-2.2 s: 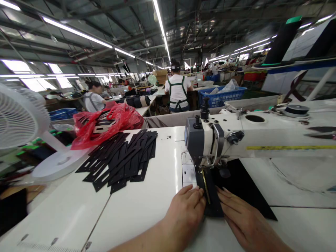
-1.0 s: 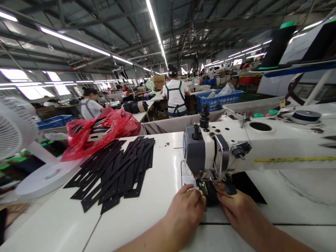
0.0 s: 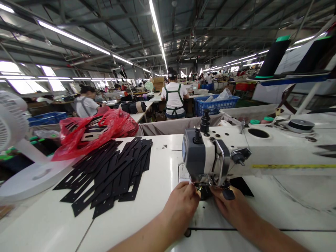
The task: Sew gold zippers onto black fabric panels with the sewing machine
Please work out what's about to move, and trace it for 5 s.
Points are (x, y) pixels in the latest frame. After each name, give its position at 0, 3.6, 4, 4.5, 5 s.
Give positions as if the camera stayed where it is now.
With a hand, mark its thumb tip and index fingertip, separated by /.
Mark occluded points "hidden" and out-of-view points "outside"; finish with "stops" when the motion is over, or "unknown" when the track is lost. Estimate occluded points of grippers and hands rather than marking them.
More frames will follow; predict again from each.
black fabric panel with gold zipper: (237, 185) (243, 234) (252, 221) (254, 225) (246, 222)
right hand: (217, 192)/(207, 192) (239, 176)/(241, 175) (211, 199)/(200, 192) (211, 198)/(198, 191) (213, 194)/(199, 189)

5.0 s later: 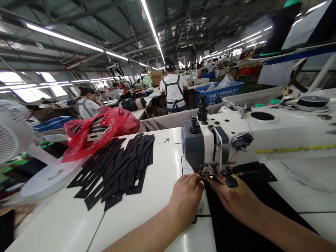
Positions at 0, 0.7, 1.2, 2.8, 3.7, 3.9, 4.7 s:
black fabric panel with gold zipper: (252, 207) (253, 203) (253, 203) (252, 194) (249, 224) (244, 220) (249, 222)
left hand: (204, 185)/(204, 185) (201, 183)/(203, 184) (201, 182)/(203, 184) (208, 192)/(211, 188) (205, 197)/(206, 202) (206, 207)/(210, 207) (204, 204)/(206, 203)
right hand: (217, 183)/(203, 178) (217, 181)/(207, 181) (216, 181)/(207, 180) (245, 230)/(236, 214) unknown

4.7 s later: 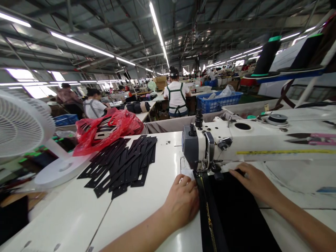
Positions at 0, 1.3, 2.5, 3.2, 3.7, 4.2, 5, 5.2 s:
black fabric panel with gold zipper: (234, 213) (232, 208) (235, 203) (230, 185) (228, 177) (230, 181) (228, 181) (227, 179)
left hand: (198, 198)/(199, 196) (201, 192)/(204, 190) (206, 217)/(208, 211) (201, 188)/(204, 188) (199, 193)/(205, 186) (199, 195)/(207, 186) (200, 195)/(202, 197) (201, 195)/(203, 196)
right hand: (233, 166)/(235, 175) (211, 191)/(202, 180) (220, 226)/(208, 205) (212, 191)/(200, 180) (210, 177)/(204, 180) (208, 170)/(209, 176) (211, 199)/(201, 194) (211, 198)/(201, 195)

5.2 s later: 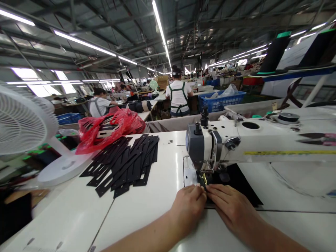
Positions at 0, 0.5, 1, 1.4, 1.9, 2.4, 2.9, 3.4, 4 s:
black fabric panel with gold zipper: (232, 181) (232, 177) (230, 180) (233, 176) stops
left hand: (205, 196)/(206, 198) (203, 188)/(205, 190) (204, 193)/(207, 193) (204, 185)/(205, 188) (201, 185)/(202, 186) stops
right hand: (216, 200)/(205, 196) (214, 191)/(203, 187) (221, 197)/(206, 190) (220, 188)/(204, 183) (219, 185)/(204, 182) (213, 182)/(202, 181) (214, 180)/(205, 181) (214, 179)/(206, 181) (215, 180)/(203, 178)

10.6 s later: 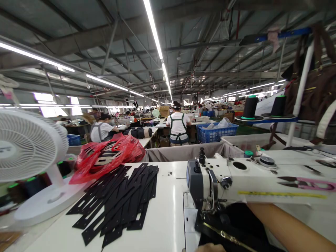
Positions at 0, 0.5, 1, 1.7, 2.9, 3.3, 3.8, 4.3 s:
black fabric panel with gold zipper: hidden (245, 247) outside (252, 251) (247, 242) (246, 244) outside outside

